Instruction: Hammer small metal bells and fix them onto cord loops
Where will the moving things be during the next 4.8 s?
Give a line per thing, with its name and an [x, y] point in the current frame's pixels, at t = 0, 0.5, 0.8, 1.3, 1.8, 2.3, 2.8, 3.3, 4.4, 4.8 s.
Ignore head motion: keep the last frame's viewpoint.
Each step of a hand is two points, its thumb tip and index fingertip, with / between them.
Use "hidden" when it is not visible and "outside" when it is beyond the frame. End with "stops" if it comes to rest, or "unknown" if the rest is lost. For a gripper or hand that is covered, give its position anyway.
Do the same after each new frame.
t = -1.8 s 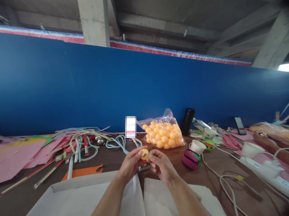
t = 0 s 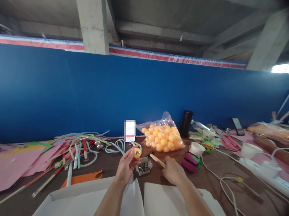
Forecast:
orange ping-pong ball: [137, 152] [131, 150] [130, 150] stops
small wooden-handled hammer: [160, 162] [149, 155] [146, 156] stops
left hand: [133, 152]/[136, 146] [129, 149]/[130, 147] [128, 149]/[129, 148] stops
right hand: [166, 170]/[165, 165] [155, 161]/[152, 162] [153, 162]/[150, 166] [153, 162]/[151, 168] [152, 163]/[150, 167] [152, 163]/[150, 167] [151, 163]/[148, 165] stops

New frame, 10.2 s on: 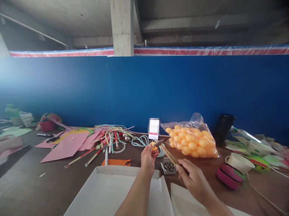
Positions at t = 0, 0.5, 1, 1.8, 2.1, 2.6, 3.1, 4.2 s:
small wooden-handled hammer: [172, 158] [182, 155] [189, 155] [194, 152] [195, 163] [226, 190] stops
right hand: [178, 165]/[175, 165] [181, 164]/[179, 166] [180, 164]/[177, 166] [188, 161]/[185, 159] [188, 168]/[188, 168] [179, 164]/[175, 163] [173, 166]/[172, 166] [174, 159]/[173, 162]

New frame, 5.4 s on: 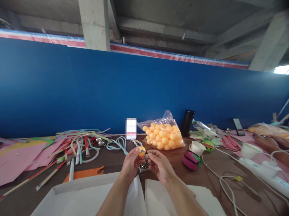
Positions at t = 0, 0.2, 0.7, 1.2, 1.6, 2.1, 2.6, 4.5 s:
small wooden-handled hammer: [179, 179] [179, 179] [179, 179] [179, 179] [179, 179] [179, 179] [179, 179] [159, 161]
small metal bell: [147, 155] [146, 155] [146, 153] [146, 153] [145, 153] [145, 153] [145, 153] [138, 148]
left hand: [140, 149]/[142, 148] [140, 150]/[143, 148] [142, 150]/[145, 148] [142, 150]/[145, 149] [142, 150]/[145, 148] [142, 150]/[145, 148] [142, 150]/[145, 148] [134, 147]/[136, 147]
right hand: [149, 154]/[149, 152] [148, 154]/[149, 153] [148, 154]/[148, 154] [149, 154]/[149, 155] [148, 154]/[150, 156] [148, 154]/[150, 156] [148, 154]/[150, 156] [167, 170]/[166, 164]

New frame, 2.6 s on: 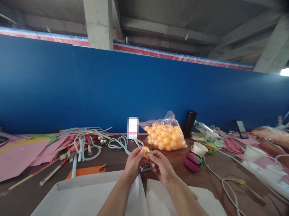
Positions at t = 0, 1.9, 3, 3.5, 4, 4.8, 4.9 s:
orange ping-pong ball: [145, 152] [139, 148] [133, 146] stops
small wooden-handled hammer: [182, 181] [161, 161] [149, 152] [151, 153] stops
small metal bell: [147, 153] [140, 148] hidden hidden hidden hidden hidden
left hand: [144, 149]/[147, 148] [136, 146]/[138, 147] [131, 145]/[131, 145] stops
right hand: [150, 154]/[151, 156] [168, 171]/[167, 164] [155, 161]/[151, 163] [156, 161]/[154, 167] [156, 161]/[155, 167] stops

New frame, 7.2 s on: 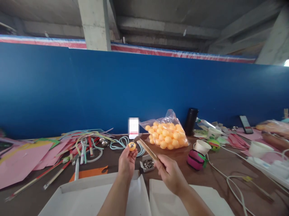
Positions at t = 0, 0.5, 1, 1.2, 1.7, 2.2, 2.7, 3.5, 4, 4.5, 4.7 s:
small wooden-handled hammer: [150, 152] [149, 155] [148, 156] [147, 156] [147, 156] [147, 156] [148, 157] [147, 157] [161, 155] [162, 159] [176, 173]
right hand: [158, 161]/[155, 163] [157, 163]/[152, 161] [156, 164]/[153, 165] [156, 164]/[152, 164] [155, 164]/[152, 165] [155, 164]/[153, 166] [154, 163]/[153, 168] [154, 164]/[154, 169] [165, 161]/[163, 156] [160, 157]/[157, 156] [153, 159]/[150, 158]

